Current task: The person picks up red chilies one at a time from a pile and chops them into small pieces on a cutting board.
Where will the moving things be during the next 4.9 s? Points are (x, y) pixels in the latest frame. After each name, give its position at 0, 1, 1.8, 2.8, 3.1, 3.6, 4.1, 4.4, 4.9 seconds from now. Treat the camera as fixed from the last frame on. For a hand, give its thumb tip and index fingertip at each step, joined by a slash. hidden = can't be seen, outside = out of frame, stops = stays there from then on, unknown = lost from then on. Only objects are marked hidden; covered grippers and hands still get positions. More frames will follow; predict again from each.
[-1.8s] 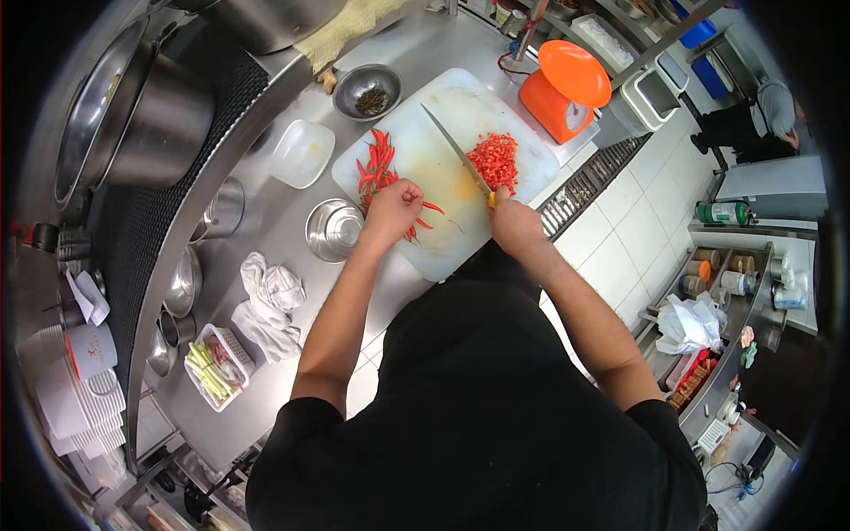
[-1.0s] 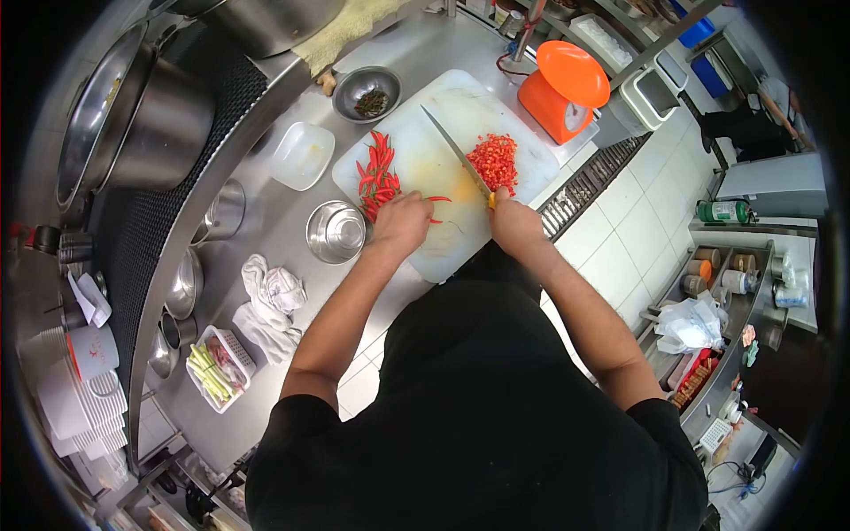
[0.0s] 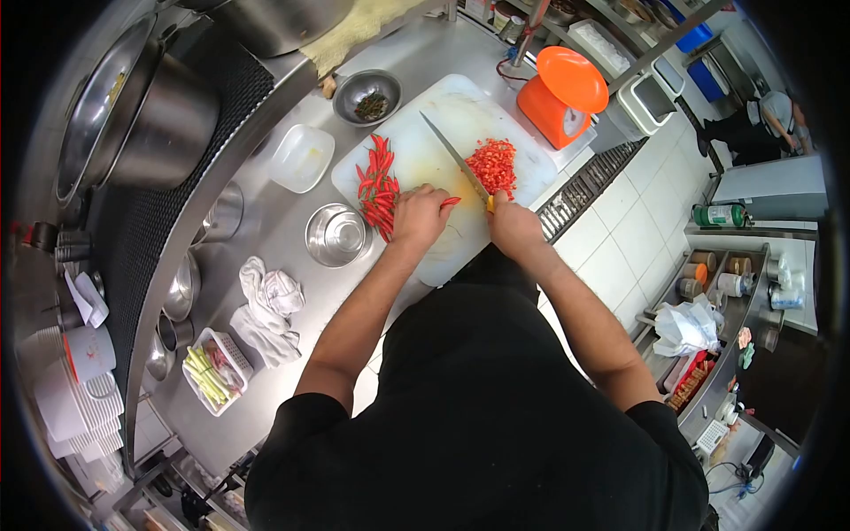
kitchen knife with yellow handle: (461, 162) (447, 166) (444, 168) (443, 171) (439, 169) (444, 177) (444, 178) (438, 172) (436, 172)
right hand: (490, 214)/(502, 208) (481, 215)/(491, 206) (480, 224)/(490, 214) (479, 222)/(488, 212) (476, 224)/(484, 214) (486, 231)/(490, 219) (480, 230)/(490, 219) (478, 224)/(484, 213) (481, 224)/(486, 213)

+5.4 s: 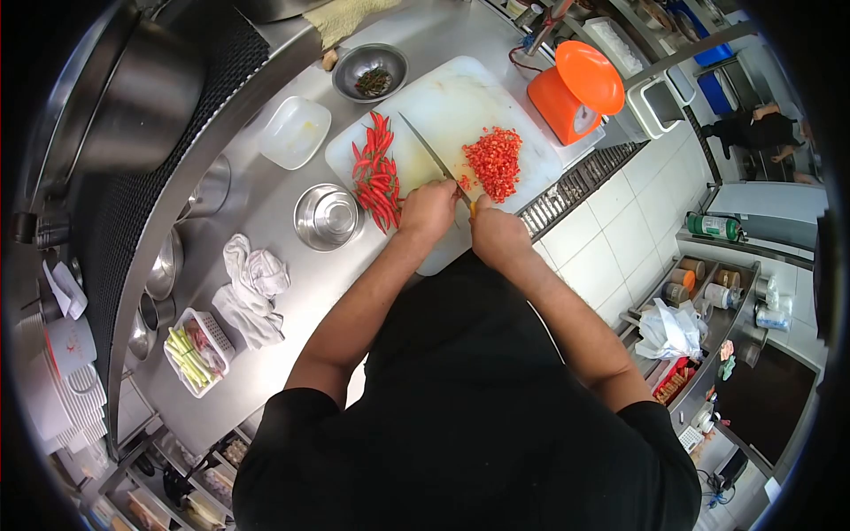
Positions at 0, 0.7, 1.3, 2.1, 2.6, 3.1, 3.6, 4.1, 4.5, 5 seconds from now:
kitchen knife with yellow handle: (441, 163) (441, 165) (439, 163) (440, 168) (439, 163) (461, 156) stops
left hand: (454, 196)/(451, 194) (451, 202)/(449, 198) (452, 199)/(448, 199) (450, 200)/(446, 199) (451, 200)/(448, 200) (448, 202)/(447, 201) (462, 198)/(459, 197) (461, 197)/(455, 194) (470, 195)/(464, 192) (471, 194)/(466, 188)
right hand: (479, 224)/(488, 212) (481, 222)/(489, 213) (474, 218)/(486, 211) (480, 226)/(487, 217) (471, 218)/(485, 209) (487, 213)/(504, 204) stops

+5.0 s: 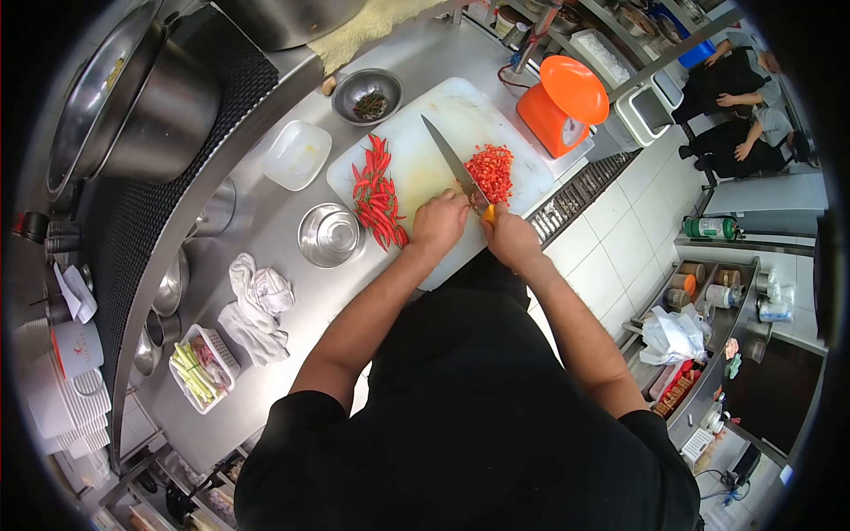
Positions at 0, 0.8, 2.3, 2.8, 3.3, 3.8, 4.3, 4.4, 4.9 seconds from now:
kitchen knife with yellow handle: (460, 170) (477, 155) (455, 188) (465, 180) (470, 178) stops
left hand: (466, 209)/(461, 203) (466, 211)/(466, 205) (444, 234)/(448, 225) (436, 214)/(434, 214) (360, 120)/(359, 113) (368, 141)/(367, 143) (385, 155)/(384, 153) (387, 159)/(382, 154) (407, 171)/(404, 166)

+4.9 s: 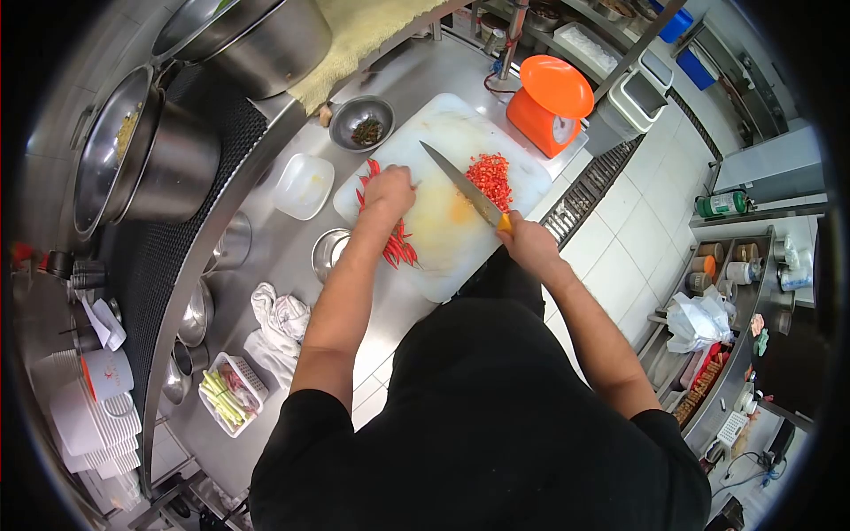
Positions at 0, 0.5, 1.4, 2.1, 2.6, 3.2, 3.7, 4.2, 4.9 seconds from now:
kitchen knife with yellow handle: (469, 189) (469, 190) (471, 189) (471, 188) (470, 189) (467, 189) (463, 190) (458, 189) (450, 185)
red chili: hidden (430, 209) (430, 209) (430, 209) (431, 210) (443, 209) (417, 221) (454, 212) (458, 214)
plump red chili: hidden hidden (429, 203) (429, 203) (431, 203) (444, 205) (402, 188) stops
left hand: (407, 190)/(405, 186) (425, 184)/(421, 177) (414, 210)/(411, 197) (398, 199)/(395, 187) (414, 205)/(407, 194) (438, 213)/(437, 207) (400, 194)/(395, 188) (451, 221)/(446, 213) (451, 221)/(448, 220)
right hand: (500, 234)/(514, 222) (501, 234)/(515, 221) (501, 235)/(516, 222) (501, 235)/(514, 221) (501, 235)/(516, 222) (501, 235)/(514, 223) (497, 235)/(510, 225) (492, 232)/(505, 224) (484, 228)/(495, 222)

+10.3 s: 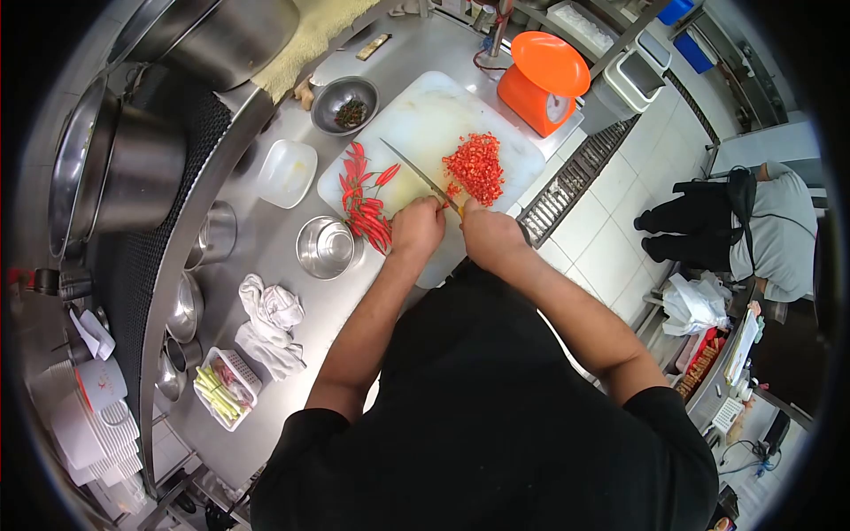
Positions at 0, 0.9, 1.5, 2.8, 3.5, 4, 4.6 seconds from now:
kitchen knife with yellow handle: (425, 178) (421, 176) (428, 176) (443, 169) (440, 170) (435, 170) (431, 167)
left hand: (439, 212)/(435, 211) (438, 208)/(435, 208) (437, 211)/(434, 211) (390, 180)/(385, 176) (442, 207)/(437, 206) stops

